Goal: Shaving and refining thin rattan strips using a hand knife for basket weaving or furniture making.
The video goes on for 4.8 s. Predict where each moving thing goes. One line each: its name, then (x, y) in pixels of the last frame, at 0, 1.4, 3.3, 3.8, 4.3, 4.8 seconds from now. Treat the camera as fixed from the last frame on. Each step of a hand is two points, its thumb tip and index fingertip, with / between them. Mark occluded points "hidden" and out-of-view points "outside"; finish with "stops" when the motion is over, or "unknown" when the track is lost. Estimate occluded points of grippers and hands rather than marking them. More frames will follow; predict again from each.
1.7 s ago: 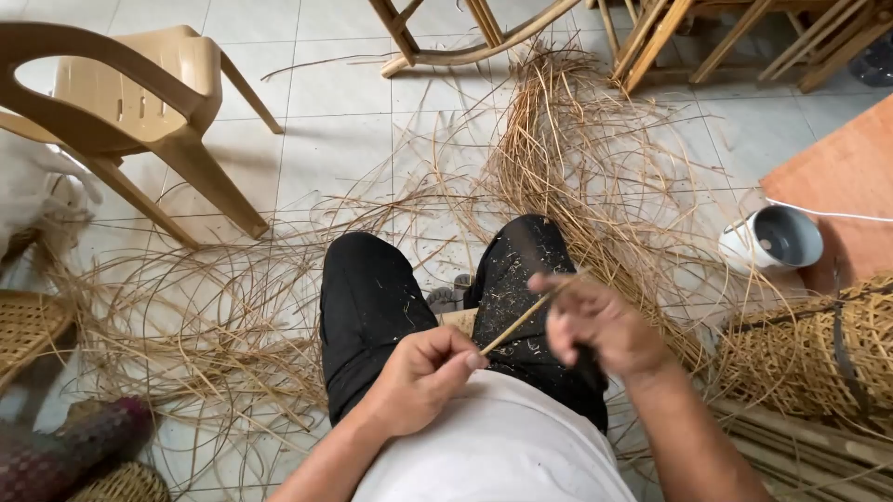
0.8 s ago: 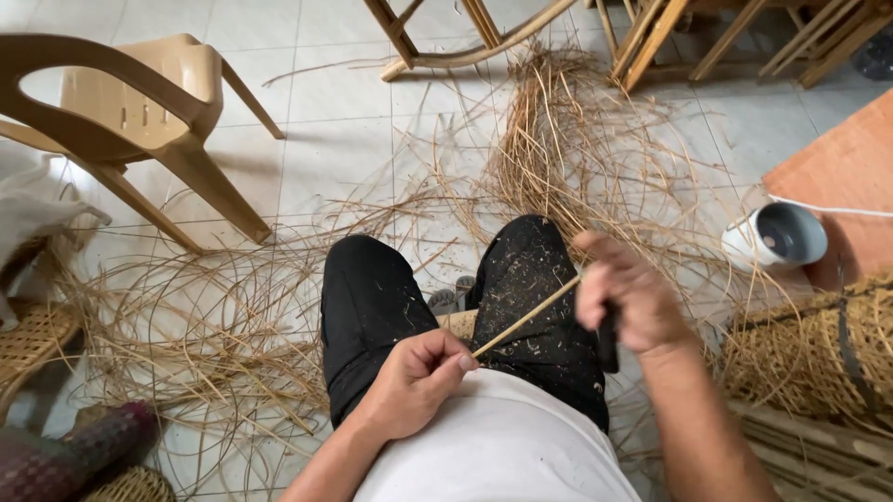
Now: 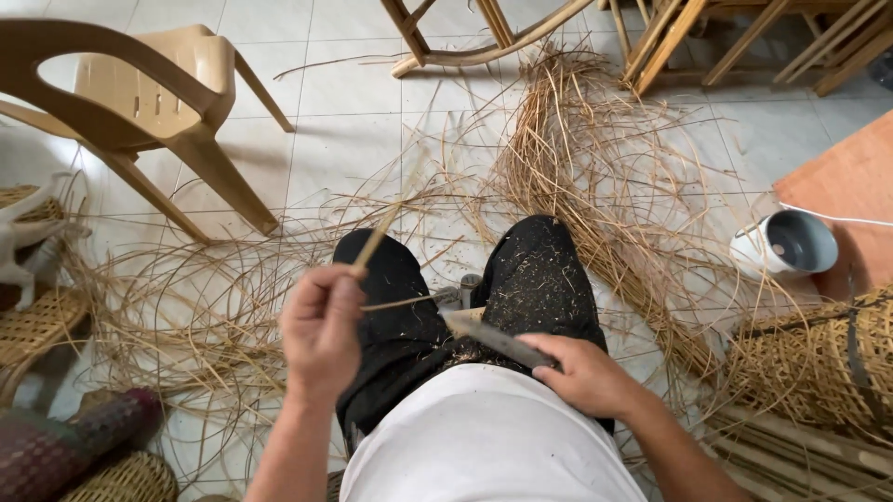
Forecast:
black-handled knife: (513, 349) (541, 370) (541, 370) (541, 370) (541, 370) (523, 361)
long thin rattan strip: (366, 255) (325, 308) (380, 294) (459, 349) (478, 341) (441, 304)
left hand: (354, 286)/(362, 273) (16, 289)/outside (137, 322)/(112, 283) (446, 361)/(443, 356) (454, 358)/(459, 359) (413, 337)/(421, 336)
right hand: (540, 371)/(513, 342) (577, 244)/(591, 261) (604, 275)/(582, 281) (487, 348)/(483, 354) (515, 334)/(516, 339) (546, 377)/(533, 345)

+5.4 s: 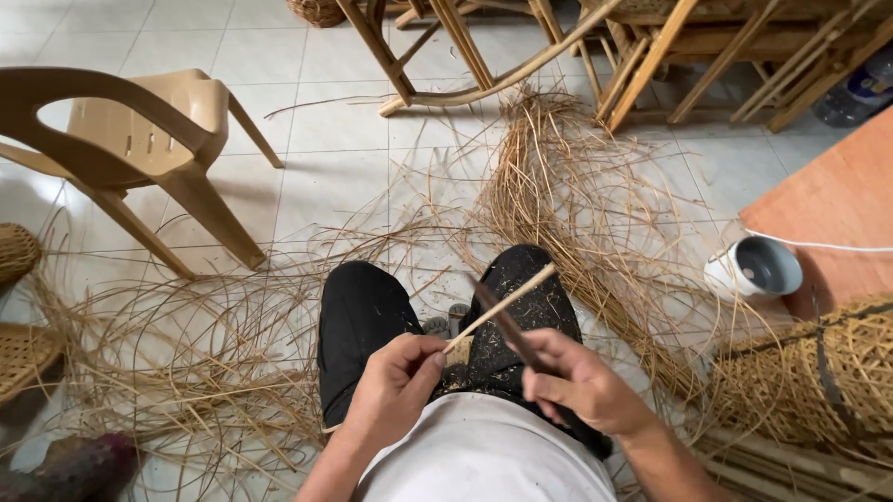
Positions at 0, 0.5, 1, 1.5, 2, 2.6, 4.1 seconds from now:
black-handled knife: (527, 351) (475, 360) (647, 314) (622, 317) (571, 316) (556, 380) (500, 382)
long thin rattan strip: (467, 330) (478, 344) (432, 361) (456, 353) (488, 340) (476, 355) (483, 352)
left hand: (441, 361)/(448, 356) (445, 379)/(452, 374) (400, 405)/(405, 401) (421, 396)/(427, 397) (448, 376)/(452, 380) (439, 392)/(442, 391) (453, 377)/(454, 381)
right hand: (530, 383)/(511, 356) (493, 389)/(459, 340) (655, 278)/(642, 231) (626, 282)/(606, 238) (575, 322)/(548, 273) (537, 361)/(500, 317) (515, 400)/(470, 346)

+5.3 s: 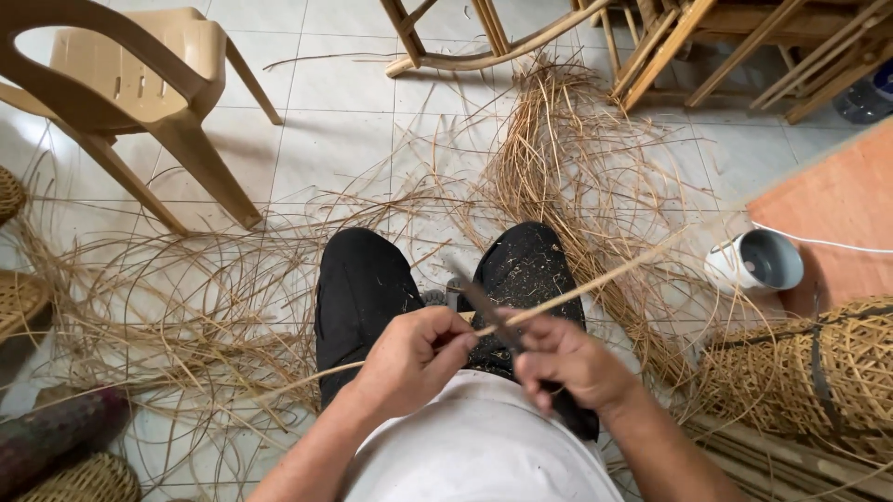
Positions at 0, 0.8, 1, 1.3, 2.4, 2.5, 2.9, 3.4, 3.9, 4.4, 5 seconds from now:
black-handled knife: (511, 339) (577, 379) (588, 368) (835, 270) (575, 309) (623, 331) (812, 252) (569, 346) (822, 239) (525, 308) (494, 325)
long thin rattan strip: (491, 329) (463, 317) (484, 336) (357, 321) (478, 326) (465, 333) (364, 321) (478, 331) (350, 330) (482, 317) (477, 333)
left hand: (470, 345)/(465, 354) (435, 344)/(437, 349) (444, 364)/(446, 372) (329, 357)/(331, 367) (435, 354)/(433, 357) (411, 366)/(410, 371) (316, 361)/(319, 371) (441, 353)/(436, 357) (293, 371)/(297, 381) (458, 335)/(457, 332) (458, 351)/(453, 363)
right hand: (524, 363)/(494, 316) (550, 340)/(509, 293) (561, 325)/(527, 295) (891, 228)/(865, 180) (574, 311)/(544, 270) (606, 299)/(579, 256) (836, 222)/(808, 192) (550, 316)/(522, 289) (852, 212)/(828, 177) (529, 315)/(503, 286) (510, 347)/(479, 318)

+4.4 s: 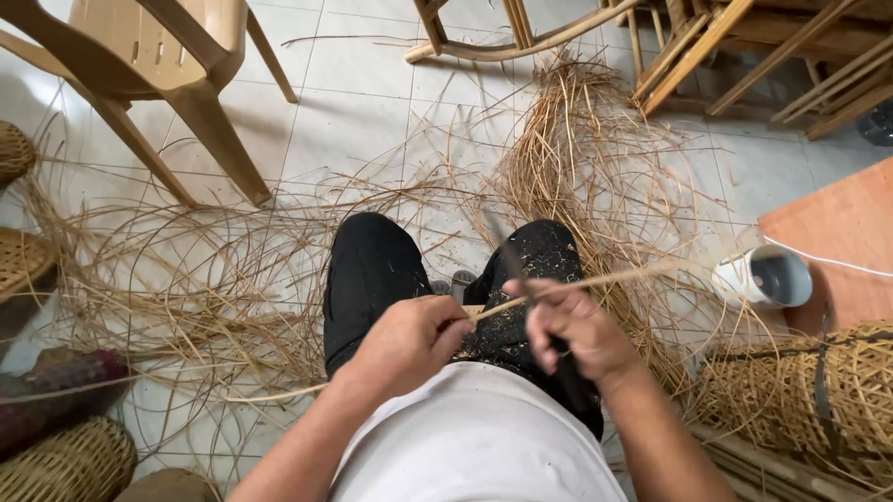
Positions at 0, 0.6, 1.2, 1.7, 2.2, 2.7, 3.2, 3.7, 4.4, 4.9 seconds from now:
black-handled knife: (534, 304) (503, 320) (610, 272) (674, 300) (504, 328) (602, 324) (583, 281) (520, 316) (490, 325) (511, 327)
long thin rattan strip: (491, 311) (486, 327) (484, 328) (458, 334) (487, 317) (476, 299) (471, 329) (497, 302) (495, 308) (489, 315)
left hand: (467, 328)/(465, 325) (468, 344)/(462, 355) (430, 367)/(432, 380) (393, 378)/(390, 388) (467, 337)/(461, 338) (439, 328)/(437, 341) (420, 359)/(424, 373) (478, 313)/(474, 323) (464, 337)/(466, 345) (466, 337)/(464, 344)
right hand: (539, 312)/(513, 282) (519, 343)/(488, 312) (612, 274)/(588, 239) (666, 255)/(638, 230) (517, 342)/(491, 301) (597, 272)/(567, 228) (591, 292)/(562, 268) (527, 326)/(497, 306) (508, 341)/(477, 311) (522, 343)/(485, 305)

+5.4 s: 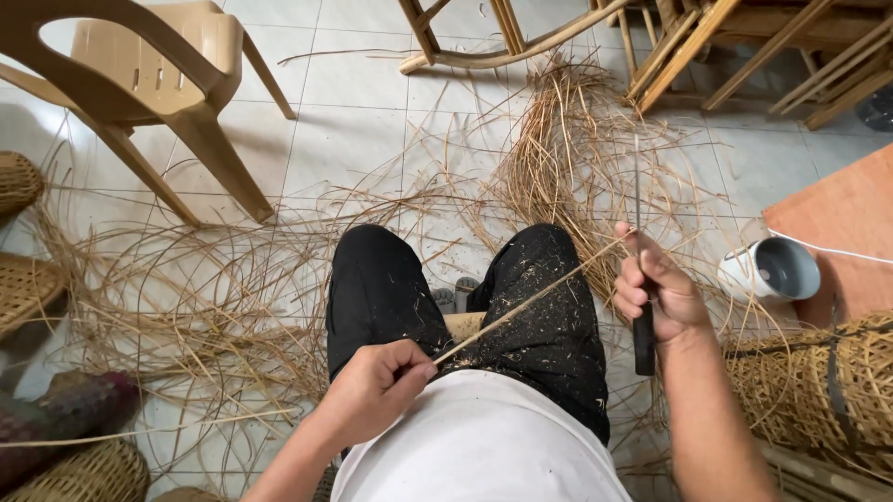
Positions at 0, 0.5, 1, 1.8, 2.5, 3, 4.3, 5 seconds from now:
black-handled knife: (640, 265) (514, 338) (559, 351) (579, 358) (591, 323) (577, 313) (577, 306) (568, 342)
long thin rattan strip: (481, 332) (481, 328) (489, 321) (490, 336) (498, 321) (489, 340) stops
left hand: (428, 375)/(426, 388) (454, 351)/(452, 366) (464, 345)/(465, 352) (453, 368)/(452, 378) (464, 348)/(463, 358) (446, 376)/(444, 385) (466, 373)/(462, 392) (467, 370)/(462, 387)
right hand: (648, 255)/(621, 227) (529, 357)/(497, 340) (544, 324)/(510, 287) (558, 328)/(525, 297) (586, 305)/(558, 268) (583, 317)/(553, 279) (571, 291)/(552, 262) (553, 315)/(531, 289)

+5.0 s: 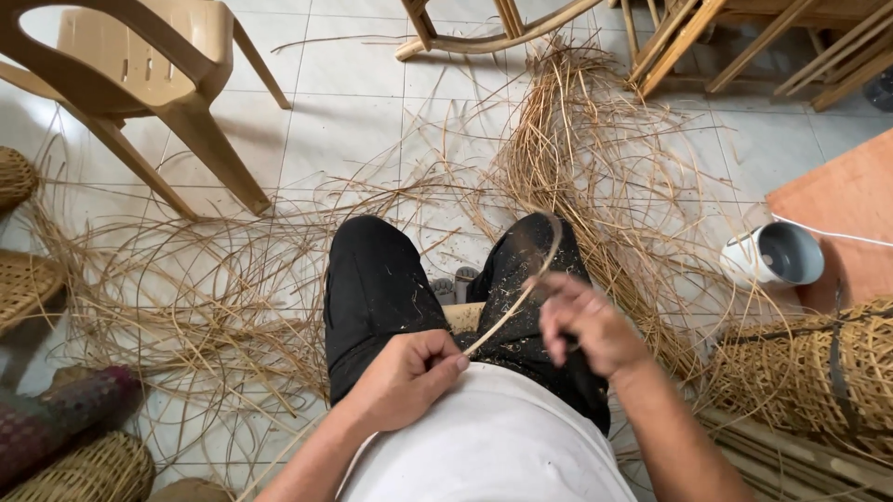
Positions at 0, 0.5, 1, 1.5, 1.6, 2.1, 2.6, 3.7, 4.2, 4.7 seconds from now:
black-handled knife: (565, 335) (529, 295) (564, 285) (527, 304) (525, 305) (630, 326) (633, 292) (544, 296) (677, 293) (556, 366)
long thin rattan strip: (488, 335) (491, 333) (495, 330) (493, 338) (493, 338) (496, 324) (493, 344) (490, 344) (485, 336) (500, 320)
left hand: (463, 365)/(459, 381) (465, 364)/(462, 375) (463, 365)/(459, 372) (465, 366)/(459, 372) (467, 367)/(459, 373) (462, 362)/(457, 371) (437, 394)/(437, 406) (448, 378)/(446, 386) (429, 378)/(427, 384) (481, 344)/(480, 351)
right hand: (550, 307)/(528, 282) (519, 328)/(520, 325) (544, 302)/(547, 308) (513, 328)/(519, 332) (512, 330)/(521, 338) (618, 286)/(607, 295) (633, 254)/(626, 224) (530, 321)/(519, 301) (666, 262)/(674, 274) (551, 362)/(520, 324)

